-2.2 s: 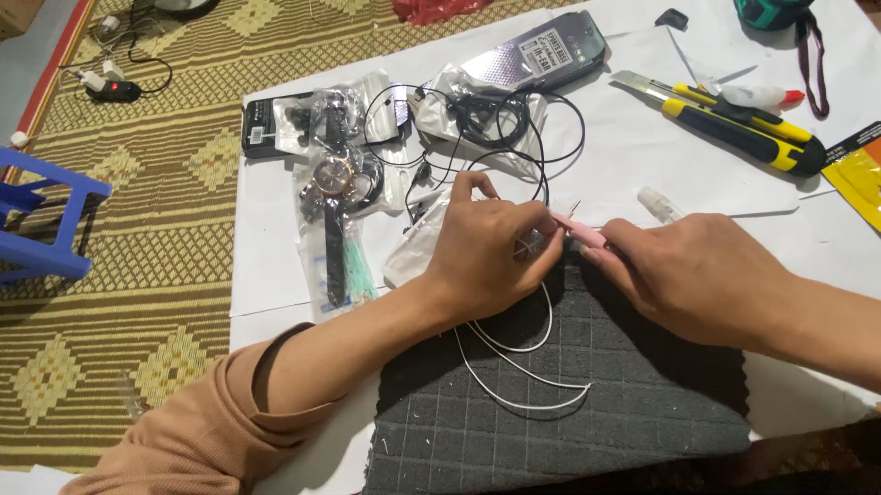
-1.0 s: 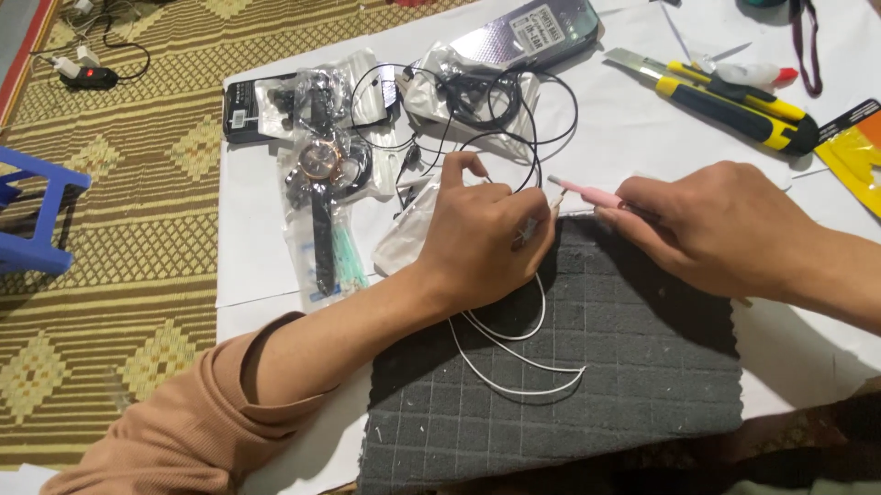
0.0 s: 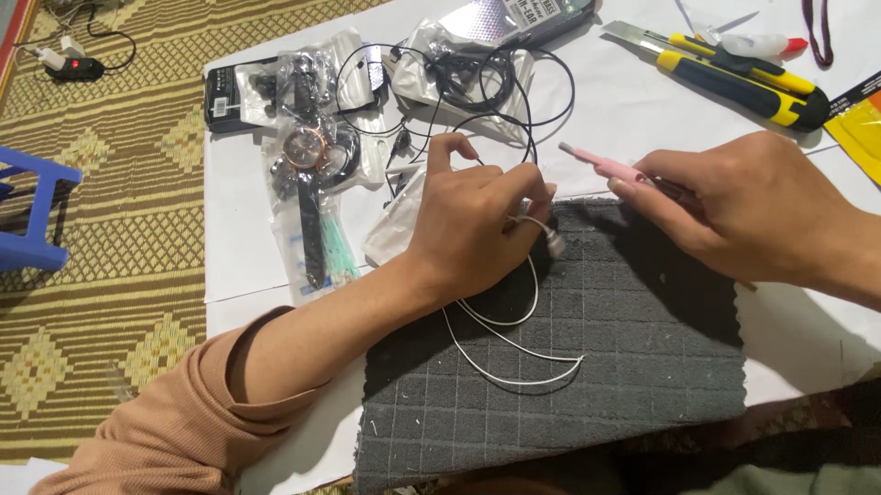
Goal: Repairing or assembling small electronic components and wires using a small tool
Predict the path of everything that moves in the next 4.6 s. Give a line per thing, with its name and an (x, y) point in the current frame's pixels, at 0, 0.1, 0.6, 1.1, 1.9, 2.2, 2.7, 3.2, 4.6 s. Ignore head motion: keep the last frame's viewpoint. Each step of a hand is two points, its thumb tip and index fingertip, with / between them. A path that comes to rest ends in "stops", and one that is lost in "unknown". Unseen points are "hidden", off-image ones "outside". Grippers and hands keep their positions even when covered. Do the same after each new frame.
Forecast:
small pink-handled tool: (615, 170) (611, 175) (620, 170) (639, 133) (589, 178) (583, 188) (595, 183) (603, 201) (601, 187)
white earphone cable with audio plug: (515, 323) (514, 323) (516, 324) (521, 331) (525, 325) (528, 322) (528, 317) (542, 332) (543, 340)
left hand: (543, 191)/(532, 207) (543, 197)/(533, 207) (550, 193)/(536, 197) (572, 212)/(553, 204) (552, 188)/(530, 211) (552, 194)/(534, 205) (559, 186)/(556, 179) (582, 210)/(585, 176) (572, 204)/(586, 189)
right hand: (629, 195)/(630, 190) (627, 199)/(618, 196) (613, 205)/(660, 215) (588, 198)/(624, 204) (599, 188)/(646, 236) (591, 203)/(596, 237) (600, 208)/(600, 236) (609, 227)/(588, 206) (618, 216)/(605, 212)

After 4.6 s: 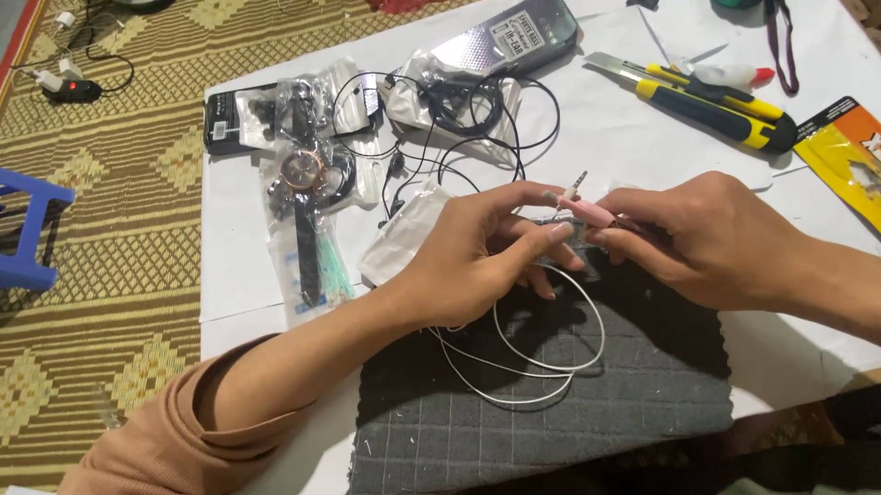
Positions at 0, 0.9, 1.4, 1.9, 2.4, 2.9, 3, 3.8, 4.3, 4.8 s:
small pink-handled tool: (589, 212) (596, 203) (591, 204) (588, 214) (628, 169) (597, 212) (593, 228) (602, 207) (608, 201) (616, 204)
left hand: (562, 230)/(575, 215) (559, 231)/(568, 206) (557, 224)/(549, 227) (559, 227)/(558, 232) (572, 238)/(541, 241) (561, 229)/(543, 235) (552, 232)/(536, 233) (559, 227)/(539, 237) (555, 224)/(534, 235) (557, 219)/(548, 229)
right hand: (607, 240)/(594, 236) (608, 227)/(575, 215) (616, 226)/(572, 217) (612, 225)/(572, 232) (637, 194)/(607, 191) (610, 241)/(603, 230) (608, 255)/(586, 227) (613, 235)/(624, 219) (617, 229)/(603, 201) (621, 232)/(612, 199)

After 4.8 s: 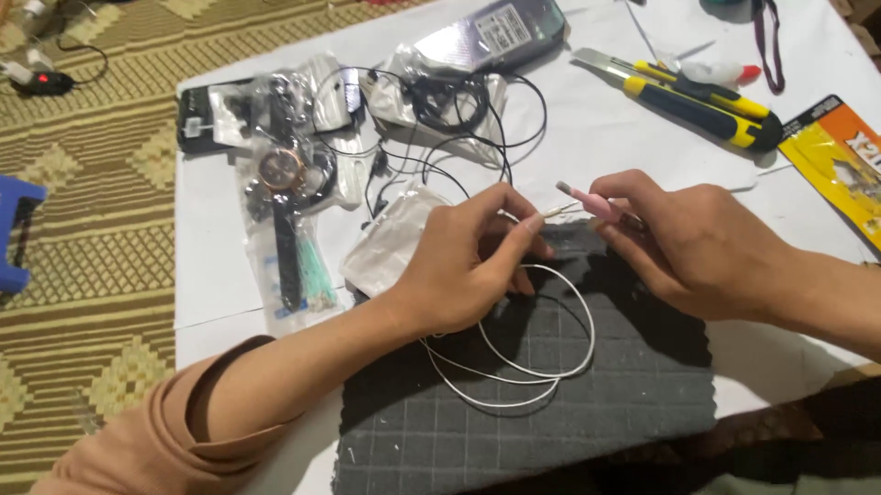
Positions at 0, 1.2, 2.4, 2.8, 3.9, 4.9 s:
small pink-handled tool: (600, 208) (620, 205) (572, 198) (575, 210) (569, 217) (568, 206)
left hand: (540, 225)/(531, 235) (549, 240)/(554, 243) (538, 230)/(532, 235) (539, 229)/(532, 238) (541, 230)/(534, 239) (537, 228)/(527, 230)
right hand: (605, 235)/(596, 202) (586, 211)/(590, 230) (585, 216)/(573, 236) (582, 229)/(573, 231) (586, 238)/(565, 239) (582, 228)/(574, 241)

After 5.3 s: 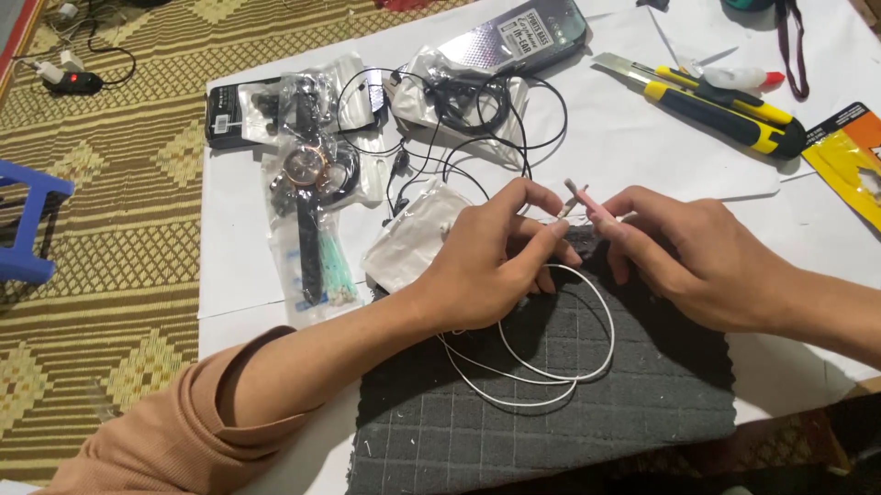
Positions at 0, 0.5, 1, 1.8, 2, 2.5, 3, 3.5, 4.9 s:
small pink-handled tool: (596, 210) (592, 224) (591, 223) (604, 190) (593, 204) (594, 210) (597, 206) (590, 220) (611, 193)
left hand: (565, 228)/(557, 221) (565, 231)/(567, 232) (565, 232)/(569, 228) (556, 222)/(563, 215) (558, 221)/(563, 213) (564, 232)/(570, 207) (560, 225)/(574, 196) (558, 223)/(564, 212) (563, 222)/(576, 219)
right hand: (607, 230)/(592, 236) (600, 242)/(584, 245) (604, 242)/(581, 238) (611, 210)/(606, 226) (605, 225)/(594, 225) (604, 230)/(593, 229) (609, 227)/(589, 226) (608, 240)/(586, 229) (621, 214)/(610, 225)

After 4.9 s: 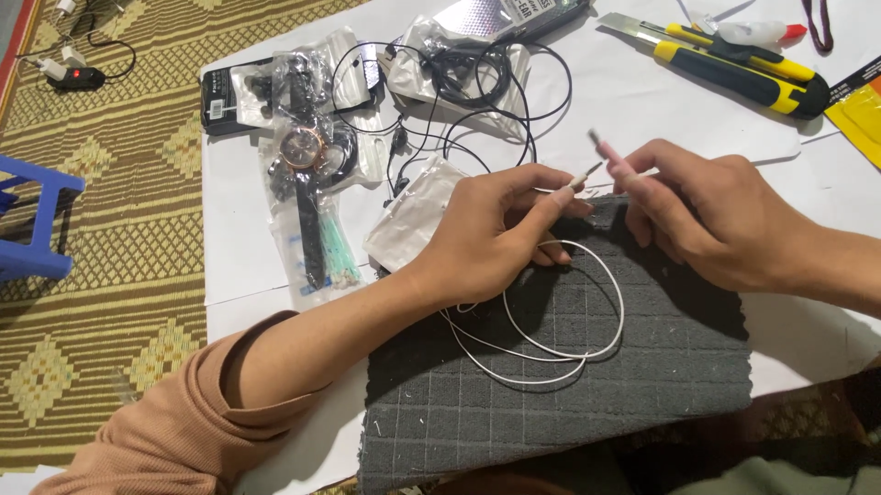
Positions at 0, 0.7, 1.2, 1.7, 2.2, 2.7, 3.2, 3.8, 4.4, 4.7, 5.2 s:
small pink-handled tool: (619, 164) (607, 184) (598, 187) (613, 165) (602, 181) (608, 176) (599, 185) (594, 194) (593, 186) stops
left hand: (568, 196)/(582, 193) (565, 198)/(559, 199) (563, 193)/(556, 197) (566, 194)/(554, 199) (560, 193)/(547, 194) (555, 181)/(557, 197) (564, 194)/(566, 194) (559, 204)/(574, 192) (560, 203)/(573, 191) (562, 203)/(571, 185) (560, 198)/(577, 181)
right hand: (629, 186)/(619, 197) (617, 203)/(602, 196) (608, 208)/(591, 204) (622, 189)/(618, 195) (617, 204)/(606, 197) (620, 203)/(616, 193) (618, 206)/(600, 196) (614, 212)/(595, 200) (617, 205)/(597, 198) (616, 200)/(598, 195) (612, 206)/(592, 196)

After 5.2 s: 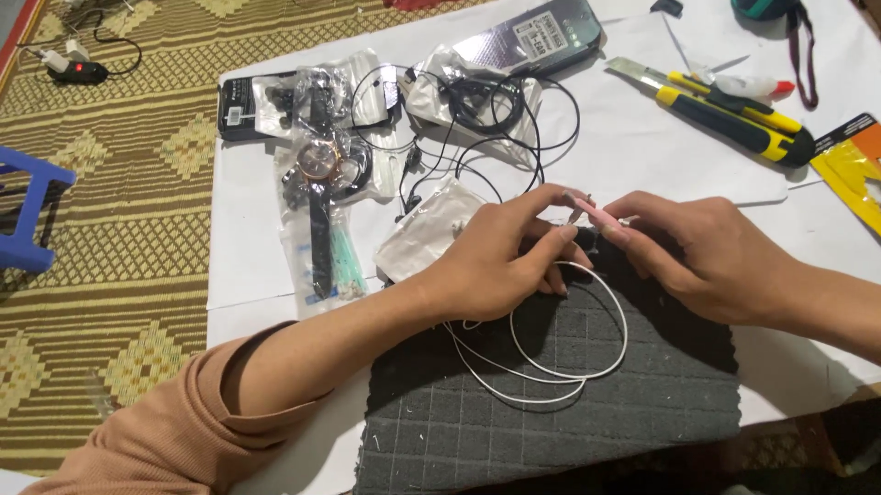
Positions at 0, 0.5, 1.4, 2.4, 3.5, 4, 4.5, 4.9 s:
small pink-handled tool: (602, 217) (606, 215) (607, 210) (606, 211) (599, 200) (606, 209) (616, 197) (612, 213)
left hand: (573, 228)/(589, 213) (576, 235)/(589, 216) (574, 235)/(586, 220) (576, 234)/(587, 218) (574, 235)/(579, 218) (572, 233)/(579, 218) (578, 225)/(580, 213) (577, 223)/(574, 227)
right hand: (618, 239)/(598, 228) (623, 235)/(601, 222) (622, 230)/(605, 225) (625, 228)/(602, 224) (618, 218)/(601, 234) (617, 229)/(601, 226) (628, 218)/(616, 223) (625, 237)/(614, 222)

